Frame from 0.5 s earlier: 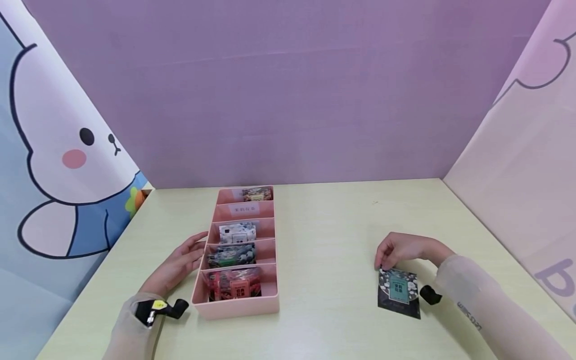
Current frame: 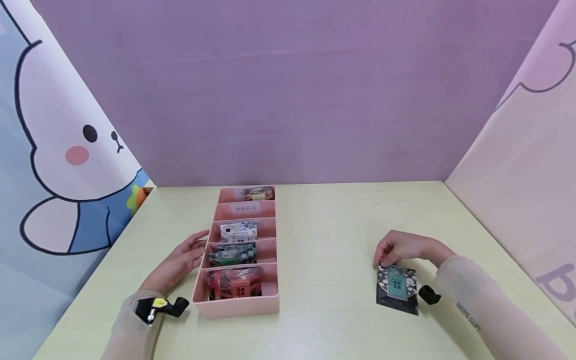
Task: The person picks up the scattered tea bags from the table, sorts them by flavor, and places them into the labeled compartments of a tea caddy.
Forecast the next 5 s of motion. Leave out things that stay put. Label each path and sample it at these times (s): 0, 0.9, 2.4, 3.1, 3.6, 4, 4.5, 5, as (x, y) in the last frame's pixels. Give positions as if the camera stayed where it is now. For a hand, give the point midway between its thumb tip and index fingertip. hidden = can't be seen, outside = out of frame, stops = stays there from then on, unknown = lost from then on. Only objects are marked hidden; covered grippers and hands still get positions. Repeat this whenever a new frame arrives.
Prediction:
dark floral tea bag with teal label: (397, 289) (381, 265) (315, 203) (288, 187) (270, 192) (259, 201) (258, 208) (256, 211)
right hand: (379, 266) (366, 242) (322, 183) (299, 171) (278, 175) (263, 182) (254, 196) (252, 204)

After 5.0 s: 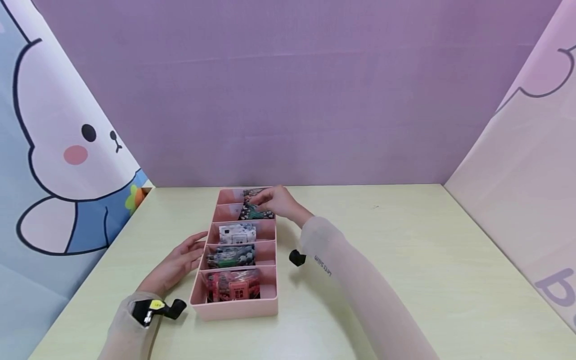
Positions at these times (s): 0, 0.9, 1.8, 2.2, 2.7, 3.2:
right hand: (251, 206) (258, 201) (277, 210) (295, 223) (319, 230) (335, 234)

